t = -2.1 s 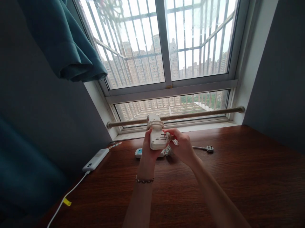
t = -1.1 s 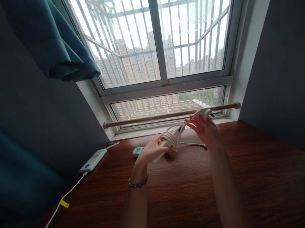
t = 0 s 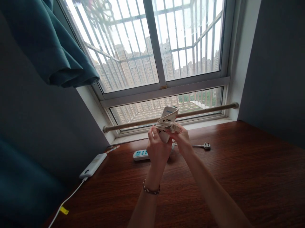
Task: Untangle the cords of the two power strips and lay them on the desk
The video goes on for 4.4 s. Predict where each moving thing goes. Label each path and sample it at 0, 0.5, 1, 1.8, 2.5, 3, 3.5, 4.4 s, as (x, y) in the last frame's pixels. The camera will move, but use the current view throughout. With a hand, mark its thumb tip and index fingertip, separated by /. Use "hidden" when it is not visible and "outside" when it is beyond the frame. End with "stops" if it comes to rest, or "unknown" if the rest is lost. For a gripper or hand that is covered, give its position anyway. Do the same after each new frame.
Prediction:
white power strip with coiled cord: (166, 127) (170, 131) (171, 135) (166, 145) (169, 149) (162, 155) (164, 159) (157, 160)
left hand: (169, 136)/(154, 125) (173, 141)/(156, 126) (171, 136)/(169, 135) (162, 134)/(171, 132) (162, 128)/(180, 132) (151, 132)/(171, 135) (160, 134)/(178, 137) (156, 150)/(163, 155)
right hand: (167, 131)/(170, 124) (174, 126)/(178, 119) (175, 126)/(177, 120) (175, 135)/(173, 126) (177, 130)/(177, 123) (170, 133)/(170, 126) (177, 126)/(176, 122) (181, 125)/(184, 118)

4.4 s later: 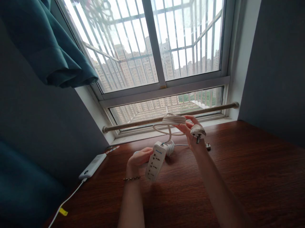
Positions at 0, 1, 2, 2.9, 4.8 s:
white power strip with coiled cord: (156, 161) (156, 168) (156, 173) (162, 171) (167, 168)
left hand: (156, 150)/(162, 156) (153, 150)/(146, 128) (150, 132)/(147, 141) (156, 133)/(154, 140) (172, 179)/(173, 163)
right hand: (180, 125)/(183, 119) (164, 135)/(168, 127) (200, 128)/(179, 132) (161, 134)/(171, 126) (195, 122)/(201, 119)

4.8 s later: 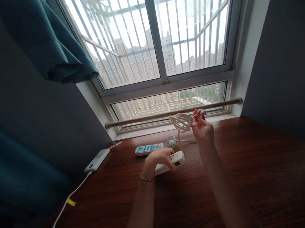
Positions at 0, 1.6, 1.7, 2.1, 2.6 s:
white power strip with coiled cord: (169, 163) (139, 161) (139, 161) (139, 168) (140, 170)
left hand: (175, 173)/(175, 157) (145, 172)/(151, 156) (147, 172)/(151, 155) (150, 176)/(151, 159) (152, 178)/(152, 161)
right hand: (197, 117)/(204, 114) (214, 146)/(216, 145) (216, 151)/(218, 150) (218, 155)/(220, 153) (219, 157)/(222, 154)

